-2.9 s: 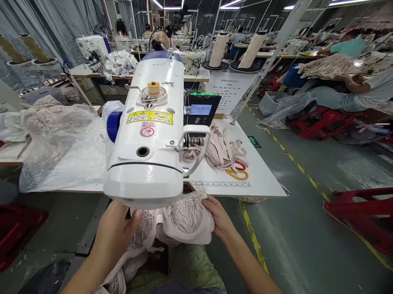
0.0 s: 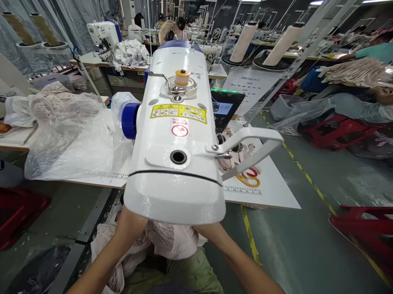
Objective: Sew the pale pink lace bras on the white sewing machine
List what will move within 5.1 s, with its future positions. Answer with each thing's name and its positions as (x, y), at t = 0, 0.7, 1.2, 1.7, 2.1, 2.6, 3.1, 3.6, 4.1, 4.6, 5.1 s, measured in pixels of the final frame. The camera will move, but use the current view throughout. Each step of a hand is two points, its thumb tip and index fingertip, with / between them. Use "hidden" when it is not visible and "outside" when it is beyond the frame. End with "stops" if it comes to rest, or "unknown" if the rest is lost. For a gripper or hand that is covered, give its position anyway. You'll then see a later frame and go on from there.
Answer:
pale pink lace bra: (171, 238) (170, 232) (170, 225) (191, 227) (185, 221) stops
pale pink lace bra: (107, 243) (107, 243) (107, 243) (107, 243) (114, 255) outside outside (185, 250) (180, 244) (174, 248) (193, 255)
left hand: (148, 202)/(150, 205) (141, 220)/(137, 208) (163, 240)/(165, 223) (157, 241)/(156, 224) (105, 248)/(99, 264) (131, 265)/(134, 262) (187, 264)/(171, 280) (160, 206)/(155, 219) (154, 203)/(153, 212) (149, 203)/(143, 217) (180, 263)/(186, 253)
right hand: (174, 205)/(179, 212) (182, 208)/(188, 217) (187, 218)/(190, 226) (227, 218)/(230, 220) (167, 240)/(165, 241) outside outside/(185, 239) (174, 209)/(178, 218) (177, 213)/(173, 202) (188, 244)/(180, 241) (204, 262)/(213, 276)

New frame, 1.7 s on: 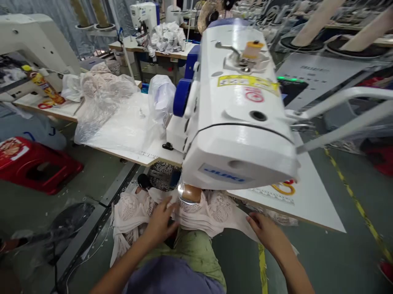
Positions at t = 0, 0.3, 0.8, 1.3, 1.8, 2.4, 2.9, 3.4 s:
pale pink lace bra: (206, 212) (201, 206) stops
pale pink lace bra: (134, 208) (137, 214) (155, 251) (230, 256) (238, 202) (226, 201) (211, 209) (231, 216)
left hand: (172, 216)/(172, 201) (126, 209)/(121, 220) (151, 225)/(152, 224) (206, 235)/(189, 243) (187, 181)/(180, 192) (180, 178)/(178, 187) (174, 178)/(168, 188) (204, 230)/(212, 223)
right hand: (245, 214)/(247, 217) (183, 216)/(180, 217) (161, 272)/(173, 269) (209, 259)/(204, 217) (199, 188)/(200, 197) (201, 192)/(194, 184) (205, 223)/(196, 219) (223, 238)/(228, 254)

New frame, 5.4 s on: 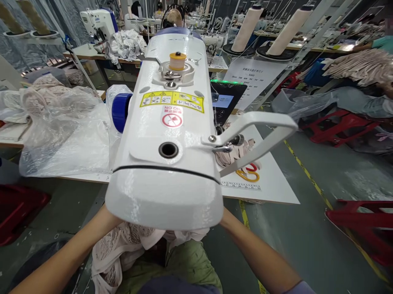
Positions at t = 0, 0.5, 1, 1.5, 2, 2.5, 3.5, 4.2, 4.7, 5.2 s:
pale pink lace bra: (157, 235) (156, 229) (166, 221) (179, 251) (165, 255) (166, 269) (161, 233) (161, 230) (170, 226) (174, 225)
right hand: (172, 206)/(178, 205) (186, 211)/(172, 208) (194, 207)/(189, 206) (181, 281)/(174, 292) (172, 261)/(171, 269) (168, 256)/(167, 276) (170, 208)/(178, 218) (173, 206)/(176, 212) (185, 208)/(192, 218) (209, 215)/(212, 225)

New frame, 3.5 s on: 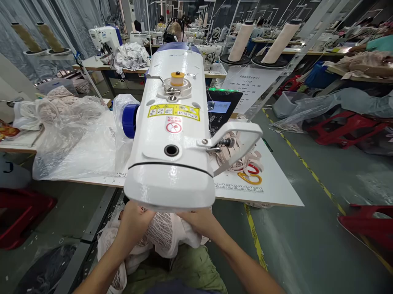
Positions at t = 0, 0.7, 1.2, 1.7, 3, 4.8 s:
pale pink lace bra: (166, 233) (165, 230) (174, 227) (178, 227) (190, 217) (190, 217)
pale pink lace bra: (121, 250) (121, 250) (121, 250) (121, 250) (104, 261) outside
left hand: (159, 203)/(156, 215) (153, 198)/(150, 202) (166, 252)/(150, 218) (148, 232)/(158, 216) unknown
right hand: (173, 207)/(181, 218) (176, 205)/(180, 212) (188, 208)/(196, 218) (212, 215)/(215, 225) (126, 271)/(121, 244) (181, 257)/(175, 244)

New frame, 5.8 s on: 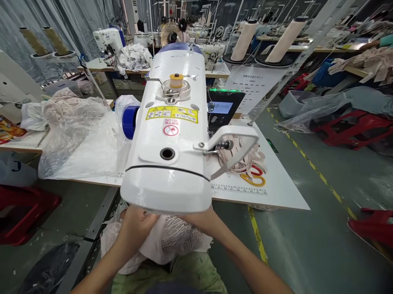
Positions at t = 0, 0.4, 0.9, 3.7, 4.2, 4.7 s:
pale pink lace bra: (173, 237) (173, 240) (169, 238) (161, 234) (162, 229) (171, 226)
left hand: (159, 210)/(147, 224) (151, 205)/(143, 224) (154, 204)/(151, 212) unknown
right hand: (174, 210)/(181, 218) (174, 204)/(181, 210) (178, 248)/(171, 235) (176, 204)/(183, 204) (194, 214)/(180, 205) (210, 204)/(206, 201)

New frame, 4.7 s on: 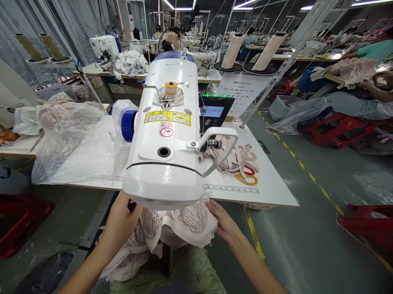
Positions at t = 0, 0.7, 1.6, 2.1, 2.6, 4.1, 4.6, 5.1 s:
pale pink lace bra: (169, 226) (168, 236) (170, 230) (172, 228) (187, 224) (180, 226) (180, 226) hidden
pale pink lace bra: hidden (114, 244) (114, 244) (114, 244) (114, 244) (147, 291) (184, 283) (175, 242)
left hand: (142, 199)/(144, 196) (158, 209)/(152, 224) (147, 228)/(140, 209) (162, 242)/(160, 221) (156, 232)/(163, 214) (147, 261)/(149, 277) (183, 265)/(180, 277) (162, 216)/(148, 230)
right hand: (206, 204)/(202, 201) (171, 212)/(180, 222) (180, 209)/(187, 220) (188, 217)/(194, 225) (228, 214)/(237, 227) outside outside/(188, 233) (174, 212)/(179, 223)

